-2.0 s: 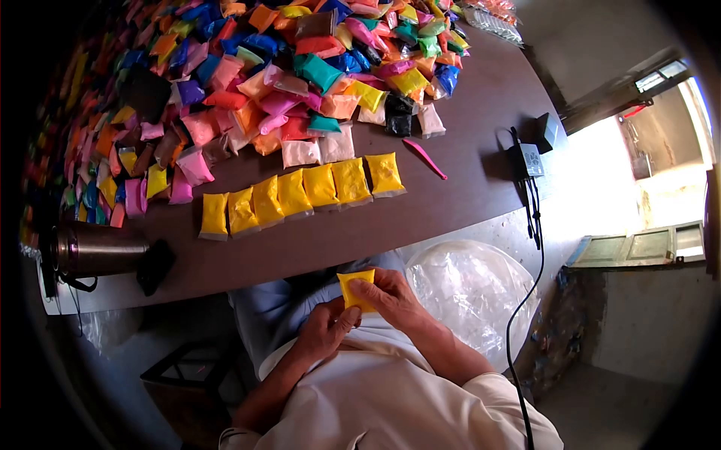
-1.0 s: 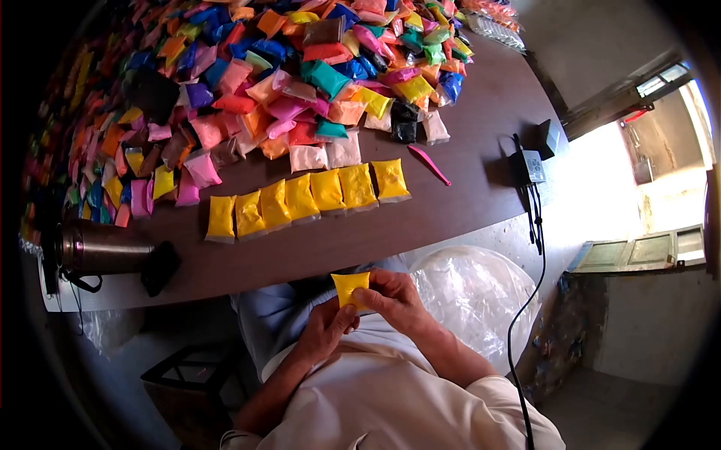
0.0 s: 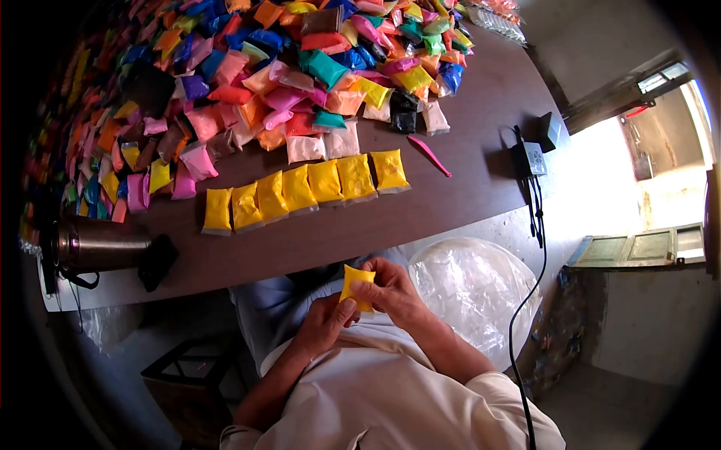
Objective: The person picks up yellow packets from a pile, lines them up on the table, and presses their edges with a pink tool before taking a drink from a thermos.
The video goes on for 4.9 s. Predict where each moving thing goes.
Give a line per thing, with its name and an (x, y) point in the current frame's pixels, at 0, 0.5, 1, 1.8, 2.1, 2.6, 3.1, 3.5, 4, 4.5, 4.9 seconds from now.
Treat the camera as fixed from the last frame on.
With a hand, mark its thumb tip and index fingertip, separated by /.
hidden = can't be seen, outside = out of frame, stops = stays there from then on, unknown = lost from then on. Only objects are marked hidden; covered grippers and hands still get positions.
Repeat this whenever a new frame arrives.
yellow packet: (358, 288) (361, 285) (447, 182) (412, 161) stops
pink plastic tool: (430, 156) (430, 156) (430, 156) (429, 146) (469, 145) (477, 155) stops
left hand: (353, 297)/(356, 311) (360, 300)/(362, 310) (338, 282)/(334, 304) (265, 238)/(270, 266) (280, 240)/(278, 263) (310, 261)/(295, 250) (317, 269)/(300, 241) (319, 264)/(301, 247) (304, 253)/(299, 270) stops
right hand: (359, 276)/(359, 273) (360, 284)/(355, 280) (441, 178)/(446, 179) (441, 157)/(443, 151) (475, 154)/(478, 153) (276, 262)/(262, 235) (232, 255)/(234, 216) (262, 247)/(276, 217) (328, 218)/(344, 186) (402, 177)/(415, 156) (394, 178)/(406, 158)

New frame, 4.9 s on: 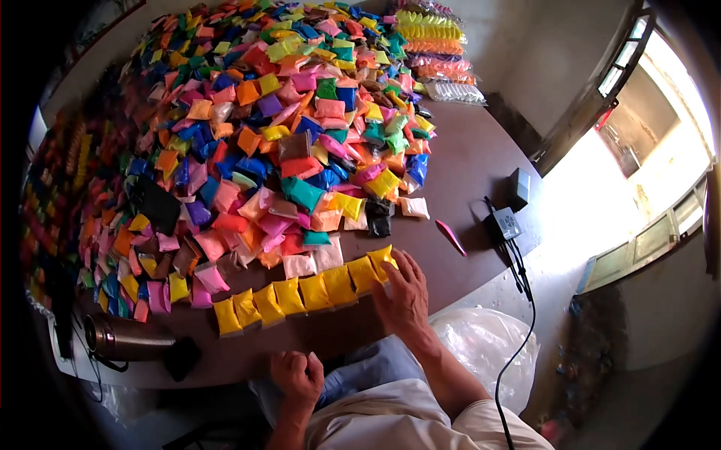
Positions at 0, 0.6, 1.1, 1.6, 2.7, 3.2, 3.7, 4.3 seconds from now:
yellow packet: (383, 183) (383, 183) (383, 183) hidden (316, 332) (308, 341) stops
left hand: (312, 352)/(307, 364) (311, 351)/(306, 365) (311, 342)/(306, 359) (311, 343)/(305, 360) (311, 355)/(306, 358) (303, 356)/(300, 358) (295, 349)/(297, 357) (298, 352)/(299, 360)
right hand: (376, 281)/(382, 263) (366, 238)/(368, 236) (374, 177)/(376, 164) (366, 172)/(366, 164) (329, 320)/(320, 313) (320, 343)/(311, 333) (321, 342)/(312, 330) (306, 337)/(302, 332)

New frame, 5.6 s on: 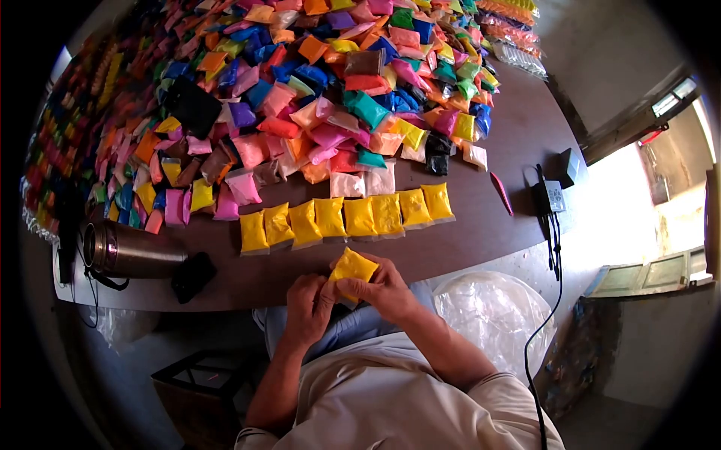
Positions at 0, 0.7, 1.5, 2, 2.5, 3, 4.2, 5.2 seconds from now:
yellow packet: (351, 272) (358, 268) (343, 273) (345, 269) (347, 270) (343, 267) (481, 200) (462, 199)
pink plastic tool: (501, 193) (501, 193) (501, 193) (501, 193) (501, 193) (501, 193) (501, 193) (498, 177)
right hand: (344, 276)/(336, 264) (358, 270)/(352, 258) (353, 261)/(342, 271) (341, 269)/(331, 279) (353, 256)/(340, 259) (342, 255)/(335, 251) (479, 196)/(484, 199) (492, 184)/(497, 178)

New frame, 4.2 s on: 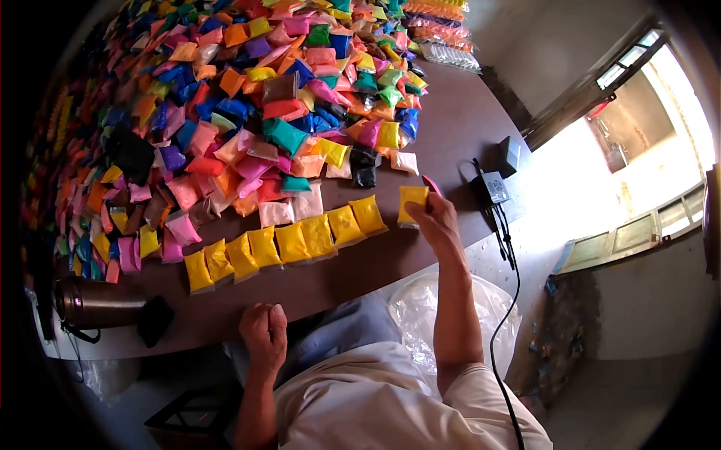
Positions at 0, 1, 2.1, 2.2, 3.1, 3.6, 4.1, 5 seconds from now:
yellow packet: (412, 206) (394, 208) stops
steel thermos: (100, 305) (100, 305) (100, 305) (100, 305) (95, 323) (136, 437) outside hidden
left hand: (279, 305)/(275, 321) (283, 306)/(281, 320) (292, 317)/(279, 303) (297, 319)/(285, 303) (273, 336)/(263, 320) (275, 350)/(267, 335) (270, 345)/(262, 332) (268, 338)/(260, 327)
right hand: (409, 203)/(417, 205) (417, 189)/(421, 183) (132, 336)/(107, 263) (119, 337)/(95, 258) (106, 368)/(62, 302) unknown

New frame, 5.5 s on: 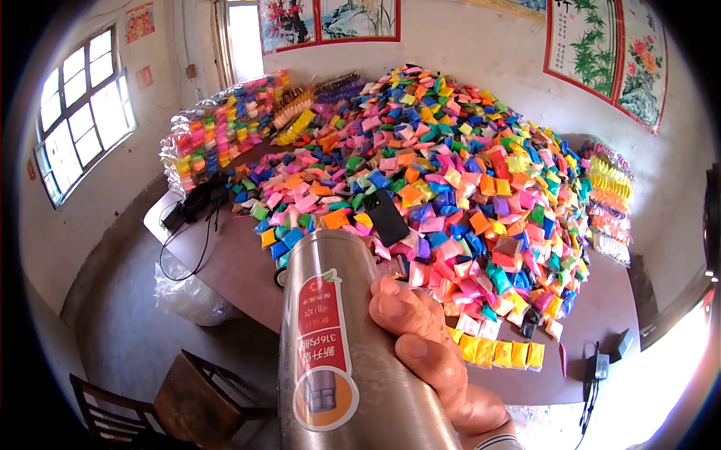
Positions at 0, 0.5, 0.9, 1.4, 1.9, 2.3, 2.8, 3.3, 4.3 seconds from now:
steel thermos: (347, 349) (339, 346) (340, 342) (334, 363) (328, 261) (305, 266) (300, 275) stops
left hand: (412, 392)/(413, 384) (413, 391)/(414, 383) (415, 389)/(415, 381) (425, 390)/(425, 383) (440, 390)/(443, 378) (439, 397)/(441, 383) (442, 399)/(445, 388) unknown
right hand: (377, 382)/(391, 330) (374, 382)/(379, 326) (377, 380)/(382, 318) (340, 372)/(351, 323) (310, 290)/(337, 246) (292, 287)/(315, 253) (304, 287)/(330, 254) unknown

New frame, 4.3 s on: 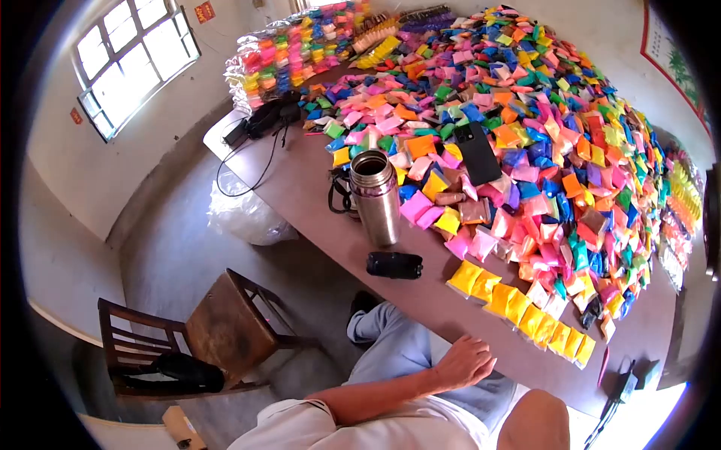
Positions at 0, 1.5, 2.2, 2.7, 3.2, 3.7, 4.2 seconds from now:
left hand: (492, 359)/(485, 358) (492, 358)/(484, 359) (491, 357)/(485, 360) (492, 359)/(485, 361) (497, 350)/(485, 355) (460, 304)/(445, 311) (460, 293)/(447, 300)

